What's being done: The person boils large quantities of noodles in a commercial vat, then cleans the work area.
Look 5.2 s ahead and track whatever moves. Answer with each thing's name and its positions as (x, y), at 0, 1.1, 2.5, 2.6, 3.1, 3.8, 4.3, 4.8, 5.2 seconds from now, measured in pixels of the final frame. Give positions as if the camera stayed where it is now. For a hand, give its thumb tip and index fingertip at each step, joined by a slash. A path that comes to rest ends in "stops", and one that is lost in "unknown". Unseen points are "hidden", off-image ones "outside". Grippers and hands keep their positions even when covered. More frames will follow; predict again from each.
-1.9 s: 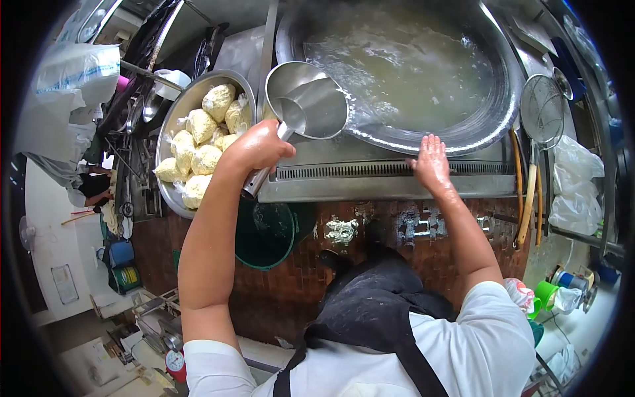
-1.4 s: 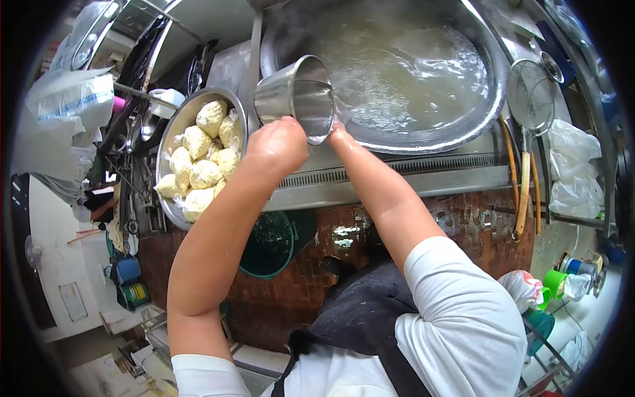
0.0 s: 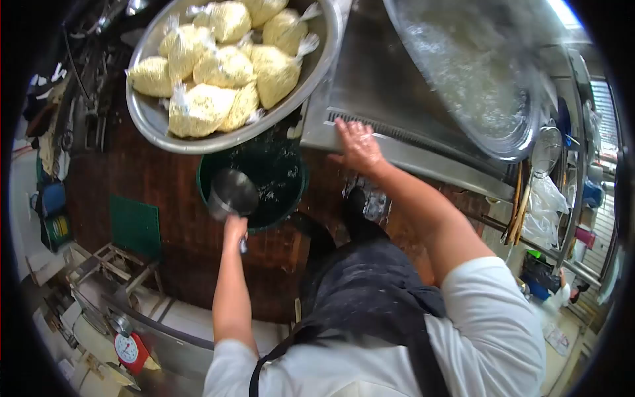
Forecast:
stainless steel water dipper with handle: (233, 195) (269, 184) (455, 56) (460, 51) (481, 52) (447, 36) (450, 30) (476, 18) (496, 28)
left hand: (245, 219)/(242, 220) (261, 192)/(258, 188) (440, 112)/(418, 93) (445, 103)/(422, 83) (468, 90)/(452, 82) (442, 75)/(432, 74) (446, 70)/(438, 69) (476, 66)/(466, 59) (484, 75)/(476, 65)
right hand: (334, 156)/(341, 119) (337, 155)/(336, 118) (409, 55)/(409, 47) (412, 64)/(414, 58) (441, 89)/(438, 85) (440, 96)/(440, 95) (438, 69)/(437, 74) (416, 54)/(414, 56) (489, 146)/(488, 144)

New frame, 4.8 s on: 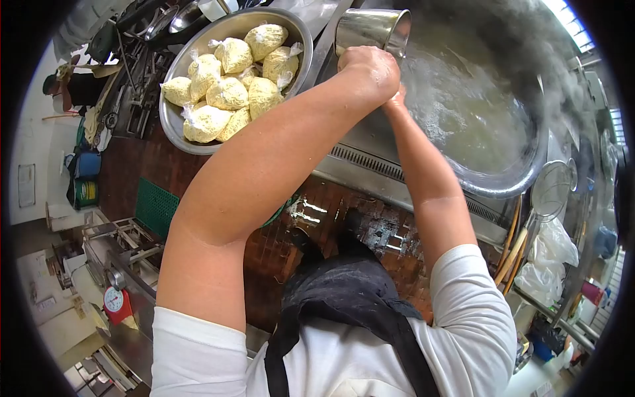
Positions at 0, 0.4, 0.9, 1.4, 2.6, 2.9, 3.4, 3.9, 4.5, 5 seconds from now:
stainless steel water dipper with handle: (373, 33) (408, 35) (288, 85) (215, 194) (253, 183) (260, 181) (236, 196) (356, 125) (500, 104) (400, 91)
left hand: (375, 80)/(374, 76) (397, 88)/(394, 80) (282, 137)/(273, 122) (211, 221)/(209, 226) (264, 195)/(264, 192) (249, 202)/(248, 198) (235, 237)/(231, 234) (324, 201)/(315, 182) (481, 149)/(477, 135) (372, 156)/(377, 141)
right hand: (377, 82)/(380, 85) (466, 177)/(467, 176) (353, 114)/(364, 104) (289, 166)/(301, 142) (291, 168)/(302, 141) (291, 167)/(301, 142) (289, 166)/(303, 145) (383, 114)/(388, 111) (456, 179)/(456, 177) (432, 176)/(452, 169)

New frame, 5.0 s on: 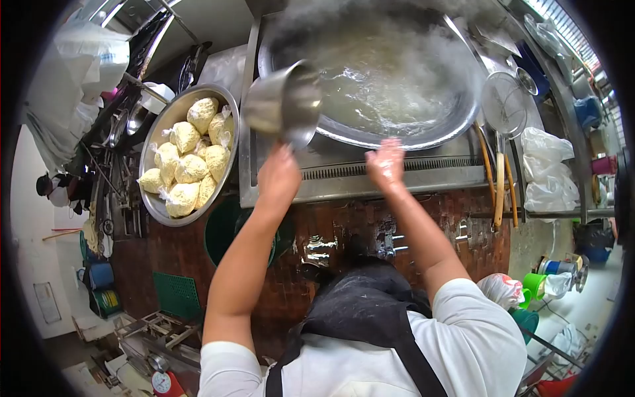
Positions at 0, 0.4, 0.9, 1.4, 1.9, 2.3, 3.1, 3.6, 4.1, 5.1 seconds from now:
stainless steel water dipper with handle: (284, 104) (193, 261) (238, 243) (248, 241) (258, 238) (235, 244) (269, 125) (341, 69) (296, 82) hidden
left hand: (287, 161)/(288, 149) (212, 283)/(211, 287) (247, 253)/(243, 255) (260, 241)/(258, 241) (249, 250)/(249, 247) (239, 273)/(238, 270) (264, 179)/(254, 174) (341, 108)/(334, 107) (295, 142)/(292, 137) (249, 249)/(244, 253)
right hand: (370, 155)/(386, 139) (266, 212)/(261, 184) (260, 207)/(250, 182) (269, 208)/(252, 183) (261, 207)/(249, 182) (258, 207)/(251, 182) (317, 120)/(316, 122) (370, 140)/(376, 140) (406, 154)/(415, 142) (265, 206)/(258, 181)

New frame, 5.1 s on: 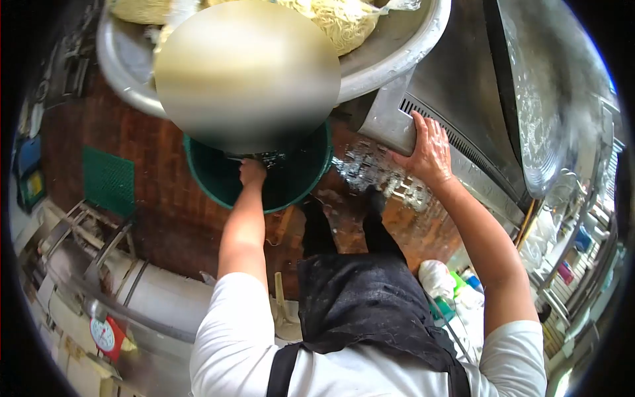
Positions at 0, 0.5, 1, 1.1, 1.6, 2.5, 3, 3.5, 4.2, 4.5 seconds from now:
stainless steel water dipper with handle: hidden hidden (273, 146) (268, 146) (344, 208) (611, 171) hidden (212, 257) hidden hidden
left hand: (258, 161)/(245, 163) (270, 147)/(261, 143) (264, 166)/(263, 158) (263, 178)/(262, 169) (343, 285)/(331, 279) (592, 201)/(591, 184) (600, 179)/(604, 160) (267, 305)/(243, 291) (259, 151)/(250, 152) (267, 147)/(259, 145)
right hand: (396, 151)/(416, 111) (399, 157)/(413, 111) (397, 154)/(416, 111) (398, 154)/(418, 113) (410, 164)/(430, 125) (530, 148)/(527, 140) (533, 147)/(541, 134) (387, 155)/(417, 106) (378, 145)/(400, 102) (387, 154)/(404, 109)

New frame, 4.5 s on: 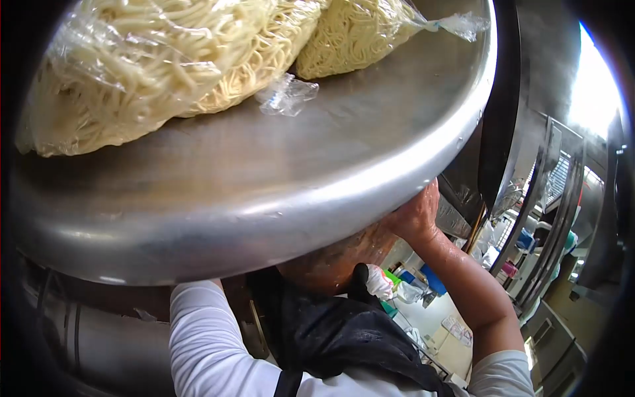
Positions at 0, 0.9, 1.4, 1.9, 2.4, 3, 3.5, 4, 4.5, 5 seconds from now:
stainless steel water dipper with handle: hidden (376, 341) (575, 269) (603, 228) (605, 283) (162, 221) (170, 215) (179, 208) (190, 200) (477, 320)
left hand: (193, 170)/(184, 167) (361, 374)/(345, 378) (544, 312)/(550, 301) (583, 243)/(585, 233) (553, 340)/(568, 330) (185, 253)/(177, 256) (188, 169)/(180, 164) (196, 160)/(193, 152) (207, 263)/(195, 249) (430, 368)/(423, 373)
right hand: (373, 208)/(409, 158) (409, 221)/(436, 177) (519, 208)/(518, 198) (512, 214)/(512, 205) (457, 242)/(473, 221) (381, 217)/(435, 160) (372, 210)/(426, 149) (370, 206)/(420, 148) (384, 216)/(433, 156) (464, 242)/(482, 217)

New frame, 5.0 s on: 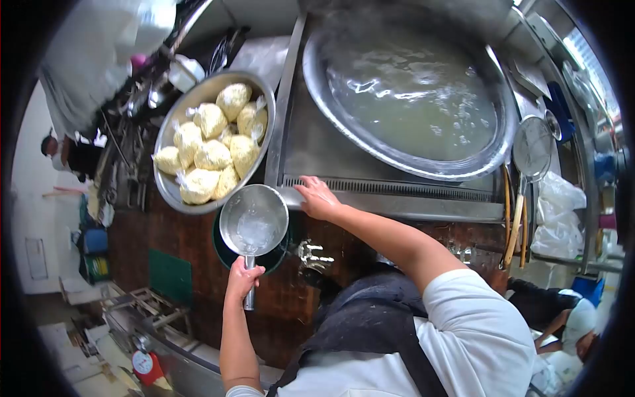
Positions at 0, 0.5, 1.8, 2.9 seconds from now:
stainless steel water dipper with handle: (254, 221) (340, 67) (220, 257) hidden
left hand: (263, 268)/(255, 265) (322, 118)/(304, 97) (227, 273)/(231, 278) (271, 237)/(267, 238)
right hand: (306, 204)/(298, 185) (423, 204)/(423, 190) (277, 210)/(275, 181) (292, 211)/(286, 184)

